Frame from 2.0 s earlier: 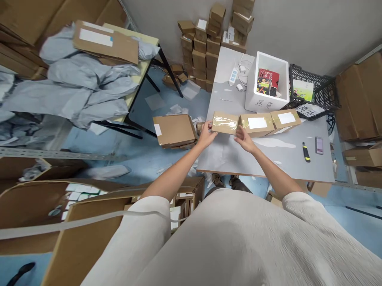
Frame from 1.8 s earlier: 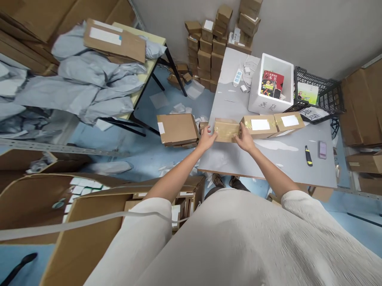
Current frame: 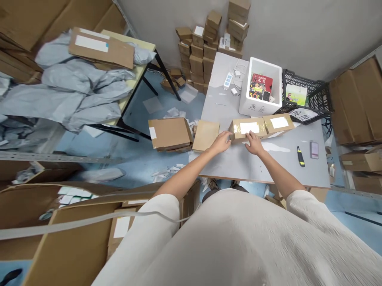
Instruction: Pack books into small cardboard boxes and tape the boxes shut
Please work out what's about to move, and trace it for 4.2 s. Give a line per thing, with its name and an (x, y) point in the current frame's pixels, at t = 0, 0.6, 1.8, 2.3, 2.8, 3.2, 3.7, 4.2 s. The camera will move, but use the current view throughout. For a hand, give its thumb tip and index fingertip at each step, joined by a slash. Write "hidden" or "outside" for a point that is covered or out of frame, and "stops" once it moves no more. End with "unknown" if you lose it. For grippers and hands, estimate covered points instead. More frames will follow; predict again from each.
small cardboard box with white labels: (248, 130) (261, 137) (239, 141) (231, 138) (229, 139) stops
small taped cardboard box with white labels: (279, 124) (279, 124) (279, 124) (279, 124) (279, 124) (279, 124) (304, 122) (305, 124)
left hand: (228, 141)/(234, 135) (242, 143)/(243, 128) (235, 161)/(238, 144) (227, 156)/(231, 143) (226, 152)/(231, 144) (242, 149)/(247, 140) (266, 138)/(268, 131) (268, 134)/(267, 122)
right hand: (245, 143)/(245, 134) (254, 145)/(248, 138) (245, 151)/(243, 143) (238, 150)/(237, 142) (238, 150)/(237, 143) (255, 144)/(253, 138) (280, 133)/(278, 128) (283, 129)/(284, 121)

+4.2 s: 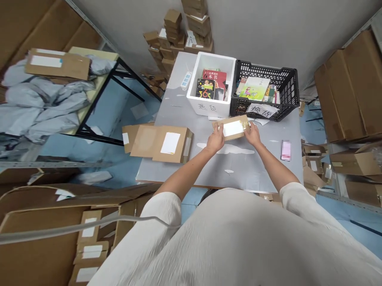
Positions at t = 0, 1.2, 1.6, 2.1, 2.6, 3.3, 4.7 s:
small taped cardboard box with white labels: (232, 128) (221, 148) (221, 145) (204, 146) (205, 148) (236, 151) (239, 151)
left hand: (222, 137)/(222, 123) (225, 163)/(225, 153) (222, 164)/(225, 150) (202, 164)/(207, 151) (198, 162)/(205, 154) (223, 148)/(220, 140) (225, 148)/(223, 138)
right hand: (245, 130)/(249, 121) (238, 155)/(240, 146) (233, 154)/(234, 148) (218, 152)/(218, 154) (218, 139)/(221, 132) (255, 148)/(254, 153) (254, 150)/(257, 142)

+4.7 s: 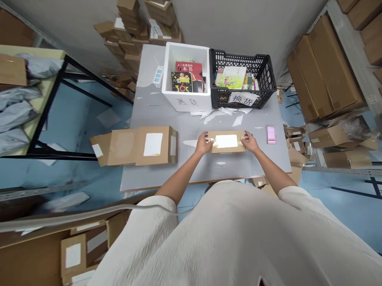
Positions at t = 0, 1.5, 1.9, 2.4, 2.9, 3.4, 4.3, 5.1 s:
small taped cardboard box with white labels: (226, 141) (227, 143) (232, 134) (233, 136) (222, 133) (214, 131) (238, 130) (216, 129)
left hand: (212, 141)/(208, 132) (215, 138)/(207, 127) (219, 135)/(213, 126) (223, 143)/(227, 135) (222, 137)/(223, 132) (206, 137)/(206, 127) (228, 138)/(232, 130) (205, 131)/(204, 127)
right hand: (240, 139)/(243, 130) (238, 137)/(245, 127) (246, 135)/(250, 130) (246, 139)/(248, 133) (237, 132)/(237, 128) (218, 137)/(223, 129) (245, 138)/(246, 130) (231, 137)/(232, 135)

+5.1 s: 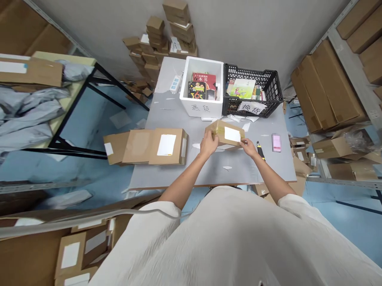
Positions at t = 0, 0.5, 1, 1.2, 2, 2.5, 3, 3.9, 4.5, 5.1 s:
black and yellow utility knife: (260, 150) (260, 150) (260, 149) (259, 150) (265, 142) (233, 140) (228, 139) (231, 139) (228, 139) (234, 139)
left hand: (216, 136)/(214, 132) (215, 145)/(214, 140) (223, 147)/(223, 142) (223, 148)/(222, 142) (223, 150)/(223, 143) (223, 155)/(226, 144) (223, 157)/(227, 146) stops
right hand: (239, 142)/(240, 140) (244, 145)/(244, 143) (258, 153)/(259, 150) (258, 155)/(261, 151) (264, 144)/(262, 144) (232, 142)/(231, 141) (227, 141)/(227, 141) (230, 140)/(231, 140) (227, 140)/(227, 140) (233, 140)/(234, 141)

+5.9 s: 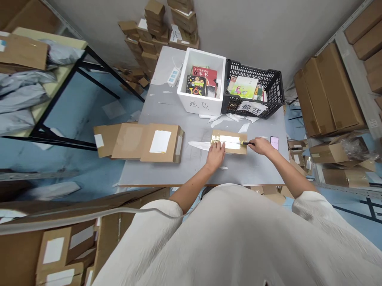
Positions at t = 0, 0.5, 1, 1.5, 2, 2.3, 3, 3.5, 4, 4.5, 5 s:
black and yellow utility knife: (249, 143) (264, 147) (260, 147) (257, 144) (250, 142) (252, 144) (259, 150) (255, 149) (251, 148) (253, 146) (255, 145)
left hand: (223, 152)/(225, 143) (225, 150)/(226, 144) (233, 150)/(235, 142) (232, 153)/(235, 143) (232, 153)/(235, 143) (232, 152)/(235, 143) (234, 151)/(237, 140) (232, 144)/(238, 134) stops
right hand: (250, 145)/(249, 146) (266, 148)/(264, 149) (264, 148)/(262, 150) (258, 145)/(256, 146) (253, 140)/(250, 140) (254, 145)/(251, 146) (259, 150)/(259, 151) (255, 152)/(253, 148) (252, 151)/(250, 146) (255, 149)/(253, 144) (256, 147)/(253, 143)

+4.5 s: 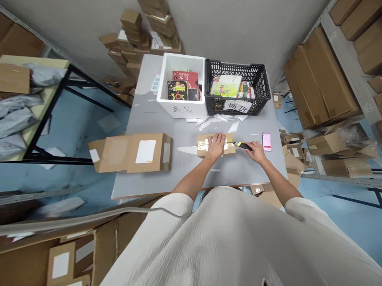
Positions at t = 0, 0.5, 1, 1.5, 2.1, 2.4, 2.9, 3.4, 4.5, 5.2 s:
black and yellow utility knife: (244, 145) (245, 144) (245, 142) (241, 136) (229, 136) (232, 144) (234, 132) (234, 140) (241, 143) (240, 148)
left hand: (223, 146)/(226, 134) (223, 144)/(226, 136) (223, 146)/(227, 136) (224, 146)/(223, 136) (212, 150)/(212, 145) (214, 146)/(213, 143) (232, 152)/(227, 138) (221, 153)/(224, 139) (221, 157)/(225, 147) (221, 157)/(225, 148)
right hand: (245, 148)/(243, 143) (247, 146)/(244, 142) (247, 144)/(246, 139) (239, 138)/(240, 135) (229, 140)/(230, 136) (230, 149)/(231, 145) (231, 135)/(232, 134) (230, 143)/(232, 143) (242, 145)/(240, 144) (240, 150)/(242, 152)

